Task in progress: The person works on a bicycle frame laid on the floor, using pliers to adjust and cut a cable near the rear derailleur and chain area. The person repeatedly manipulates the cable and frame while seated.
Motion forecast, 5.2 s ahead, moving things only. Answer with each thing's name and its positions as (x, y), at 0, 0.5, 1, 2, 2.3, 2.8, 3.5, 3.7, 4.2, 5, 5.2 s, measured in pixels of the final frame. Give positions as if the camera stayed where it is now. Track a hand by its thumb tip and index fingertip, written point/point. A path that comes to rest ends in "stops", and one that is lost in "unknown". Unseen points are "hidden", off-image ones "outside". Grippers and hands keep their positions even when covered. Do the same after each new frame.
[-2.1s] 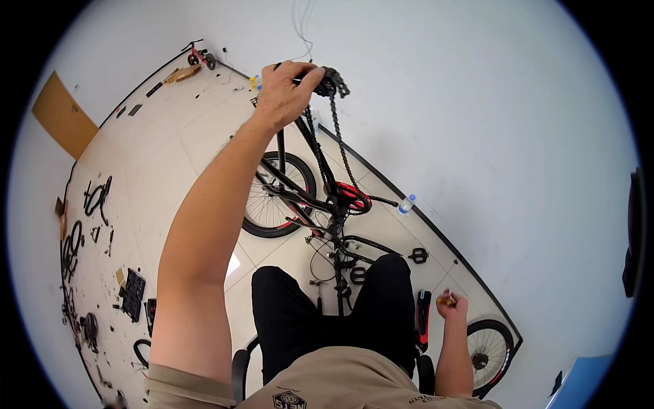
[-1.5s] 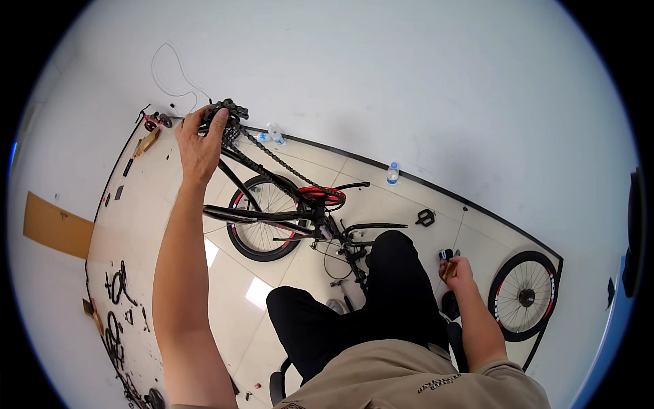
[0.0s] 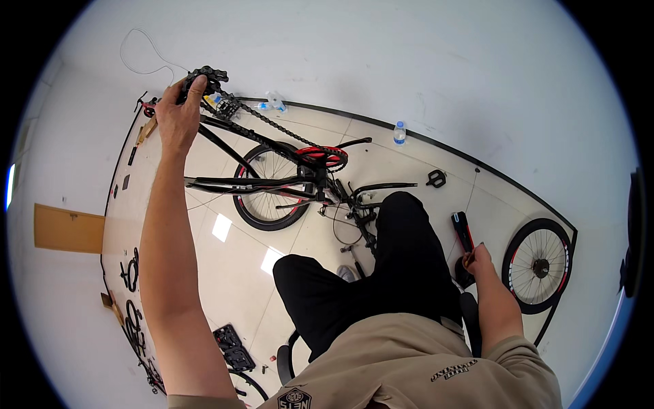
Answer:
yellow-handled pliers: (471, 258) (475, 252) (477, 248) (478, 243) (478, 243) (477, 245) (477, 245) (477, 245) (471, 243) stops
black and red bicycle frame: (274, 170) (276, 169) (269, 176) (260, 186) (258, 183) (239, 190) (249, 182) (255, 182) stops
thin bicycle cable: (245, 191) (245, 191) (245, 191) (245, 191) (245, 191) (245, 191) (245, 191) (245, 191) (238, 196) (232, 172) (237, 166)
left hand: (204, 78)/(194, 82) (207, 77)/(191, 86) (208, 78)/(190, 89) (206, 84)/(191, 102) (210, 98)/(189, 94) (134, 237)/(139, 227) (190, 139)/(204, 148) (197, 160)/(213, 169) (203, 167)/(212, 164) (197, 141)/(198, 125) (195, 144)/(199, 128)

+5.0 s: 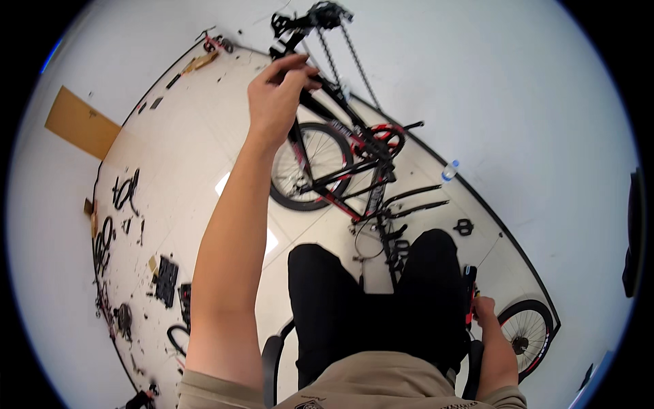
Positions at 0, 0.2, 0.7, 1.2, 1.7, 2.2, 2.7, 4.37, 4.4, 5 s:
yellow-handled pliers: (476, 299) (473, 297) (477, 289) (440, 238) (389, 157) (363, 160) (359, 171) (381, 239) stops
left hand: (301, 72)/(306, 59) (296, 74)/(304, 63) (295, 76)/(302, 71) (296, 82)/(304, 78) (305, 91)/(313, 87) (303, 94)/(312, 89) (299, 98)/(307, 95) (286, 81)/(292, 81) stops
right hand: (473, 303)/(471, 306) (471, 301)/(469, 302) (475, 291)/(473, 295) (453, 229)/(440, 241) (367, 185)/(368, 184) (354, 188)/(355, 183) (347, 190)/(353, 189) (376, 252)/(379, 246) (377, 249)/(381, 242) (379, 251)/(372, 249)

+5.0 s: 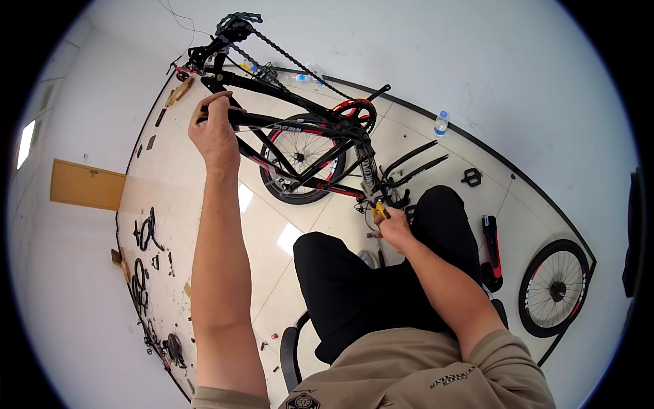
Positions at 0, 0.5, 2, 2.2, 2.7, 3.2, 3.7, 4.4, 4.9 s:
yellow-handled pliers: (380, 208) (398, 176) (385, 174) (389, 173) (403, 164) (388, 170) (384, 178) (396, 172) (404, 165)
left hand: (219, 96)/(228, 91) (222, 101)/(229, 98) (220, 103)/(225, 103) (220, 103)/(225, 101) (220, 101)/(226, 100) (221, 104)/(225, 103) (220, 105)/(225, 104) (227, 106)/(235, 106) (230, 110)/(236, 110)
right hand: (382, 223)/(376, 222) (395, 193)/(390, 191) (394, 186)/(393, 181) (390, 188)/(391, 182) (393, 180)/(394, 177) (387, 187)/(390, 184) (385, 198)/(385, 189) (392, 192)/(394, 179) (398, 187)/(401, 177)

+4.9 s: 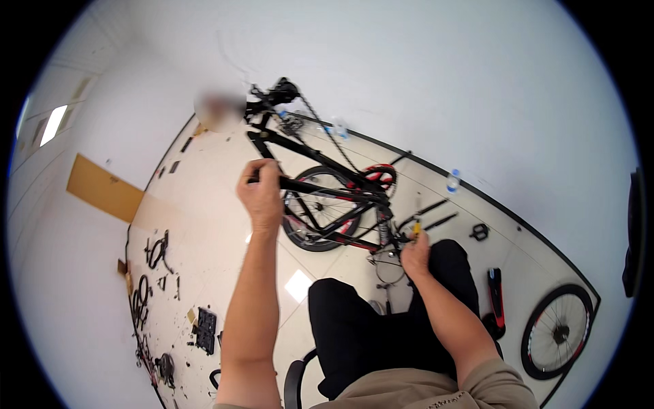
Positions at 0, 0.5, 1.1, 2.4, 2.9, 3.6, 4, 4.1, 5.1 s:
yellow-handled pliers: (417, 223) (407, 231) (391, 232) (408, 227) (409, 233) (406, 231) (406, 232) (408, 224) (408, 191)
left hand: (271, 163)/(276, 163) (265, 157)/(269, 157) (257, 159)/(259, 159) (261, 160)/(265, 160) (260, 158)/(264, 158) (258, 157)/(262, 155) (259, 156)/(263, 156) (261, 158)/(265, 157) (265, 159)/(268, 159)
right hand: (410, 244)/(413, 234) (405, 245)/(405, 239) (392, 250)/(391, 244) (407, 244)/(404, 241) (403, 244)/(402, 245) (402, 245)/(399, 245) (405, 236)/(405, 242) (406, 232)/(408, 235) (405, 191)/(416, 192)

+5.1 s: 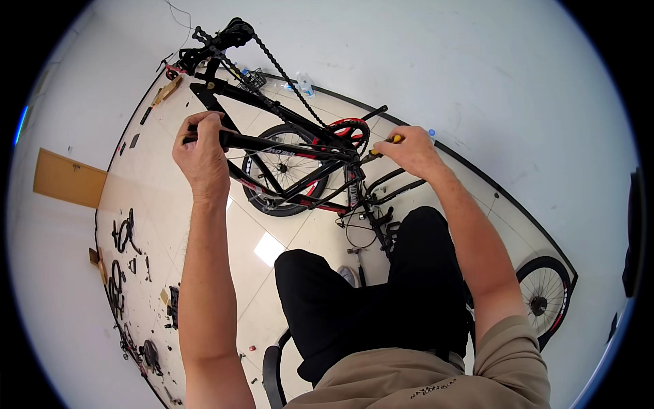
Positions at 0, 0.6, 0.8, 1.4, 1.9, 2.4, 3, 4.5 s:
yellow-handled pliers: (384, 148) (369, 140) (378, 137) (385, 142) (388, 144) (387, 145) (389, 149) (389, 151)
right hand: (381, 148)/(392, 150) (365, 144)/(377, 126) (369, 136)/(390, 117) (373, 131)/(390, 138) (378, 135)/(394, 136) (374, 139)/(390, 141) (374, 144)/(391, 144) (374, 146)/(391, 149)

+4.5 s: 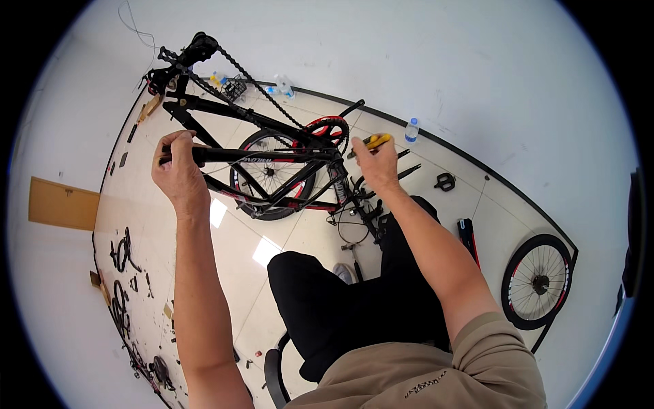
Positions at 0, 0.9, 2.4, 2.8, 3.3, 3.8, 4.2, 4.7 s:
yellow-handled pliers: (370, 144) (443, 180) hidden hidden hidden hidden hidden hidden
left hand: (183, 132)/(188, 132) (184, 131)/(190, 131) (185, 122)/(205, 132) (220, 153)/(237, 161) (215, 158)/(225, 162) (212, 160)/(221, 163) (229, 158)/(239, 164) (229, 160)/(238, 169)
right hand: (354, 141)/(371, 143) (436, 172)/(438, 181) (470, 293)/(483, 287) (468, 294)/(481, 285) (459, 295)/(472, 290) (457, 297)/(462, 302) (464, 290)/(467, 292) (462, 284)/(465, 288)

